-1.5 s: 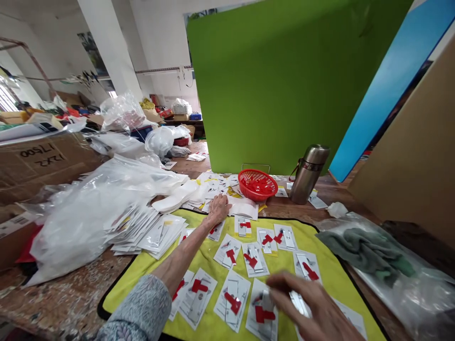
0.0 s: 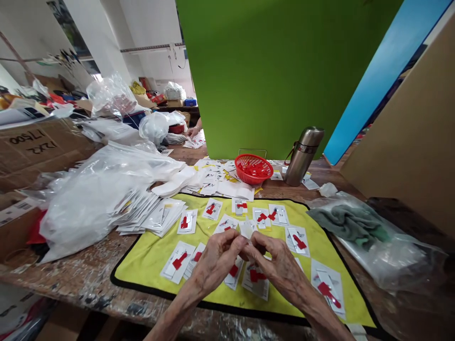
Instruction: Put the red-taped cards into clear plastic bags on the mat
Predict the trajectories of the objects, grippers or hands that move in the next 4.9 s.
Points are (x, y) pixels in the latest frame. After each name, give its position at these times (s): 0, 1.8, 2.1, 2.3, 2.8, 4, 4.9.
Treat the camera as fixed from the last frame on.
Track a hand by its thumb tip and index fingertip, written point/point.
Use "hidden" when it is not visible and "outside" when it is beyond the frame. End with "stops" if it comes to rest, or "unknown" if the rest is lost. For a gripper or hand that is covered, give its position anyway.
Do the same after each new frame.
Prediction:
clear plastic bag with white backing: (246, 232) (258, 278) (262, 280) (266, 283) (263, 284) (250, 268) (252, 271)
red-taped card: (297, 240) (297, 240) (297, 240) (297, 240) (297, 240) (294, 257) (260, 266)
left hand: (245, 238)/(243, 254) (251, 262)/(258, 264) (264, 288)/(248, 237) (277, 309)/(271, 265) (269, 295)/(270, 266) (252, 276)/(248, 251) (259, 283)/(257, 252)
right hand: (245, 244)/(255, 260) (271, 282)/(261, 274) (265, 272)/(266, 274) (261, 286)/(256, 279) (261, 282)/(259, 284) (293, 255)/(299, 258) (262, 257)/(272, 262)

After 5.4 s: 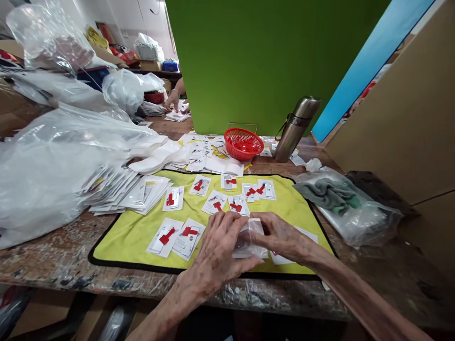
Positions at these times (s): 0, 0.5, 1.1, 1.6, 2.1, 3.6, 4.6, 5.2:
clear plastic bag with white backing: (246, 240) (237, 265) (249, 250) (296, 203) stops
clear plastic bag with white backing: hidden hidden hidden hidden (240, 174) (236, 203) (247, 217) (248, 226)
red-taped card: (247, 239) (237, 268) (251, 256) (299, 206) stops
left hand: (256, 254)/(253, 221) (252, 235)/(238, 241) (251, 209)/(241, 219) (219, 164)/(220, 161) (230, 172)/(230, 176) (249, 215)/(249, 224) (241, 215)/(235, 200) (261, 243)/(251, 210)
right hand: (246, 237)/(248, 237) (244, 247)/(246, 251) (258, 218)/(255, 225) (303, 183)/(303, 179) (240, 177)/(237, 184) (255, 215)/(250, 214) (253, 216)/(253, 229) (240, 227)/(246, 235)

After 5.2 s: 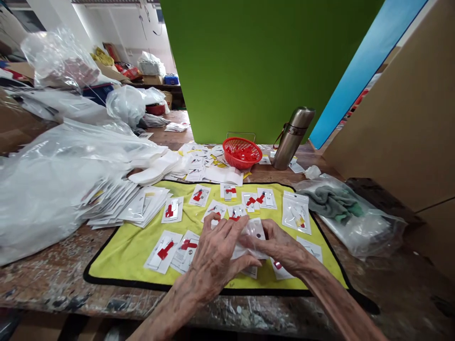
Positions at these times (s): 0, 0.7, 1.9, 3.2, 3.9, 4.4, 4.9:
clear plastic bag with white backing: (247, 239) (225, 237) (227, 230) (237, 235) (232, 250) (242, 249) (295, 215)
red-taped card: (266, 198) (264, 197) (270, 199) (239, 232) (230, 252) (241, 252) (295, 218)
left hand: (260, 258)/(249, 222) (233, 248)/(225, 220) (236, 242)/(228, 221) (253, 258)/(243, 220) (241, 226)/(231, 232) (244, 217)/(236, 224) (219, 175)/(218, 171)
right hand: (238, 241)/(245, 248) (263, 196)/(271, 198) (265, 200)/(269, 194) (239, 231)/(247, 228) (240, 224)/(239, 235) (250, 221)/(244, 216) (297, 198)/(296, 203)

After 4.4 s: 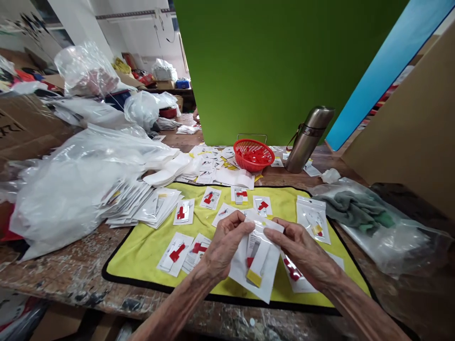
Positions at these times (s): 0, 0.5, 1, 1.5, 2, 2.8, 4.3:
clear plastic bag with white backing: (256, 256) (313, 221) (314, 215) stops
clear plastic bag with white backing: hidden hidden (240, 183) (249, 195) (252, 210) (267, 232) (226, 228)
red-taped card: (256, 260) (313, 225) (314, 219) stops
left hand: (259, 223)/(251, 230) (230, 176)/(229, 173) (236, 179)/(235, 182) (265, 198)/(258, 211) (255, 222)/(255, 230) (263, 223)/(258, 236) (232, 236)/(227, 218)
right hand: (265, 227)/(257, 221) (315, 203)/(314, 209) (261, 189)/(259, 186) (255, 205)/(263, 219) (273, 218)/(268, 229) (285, 241)/(267, 234) (260, 204)/(263, 199)

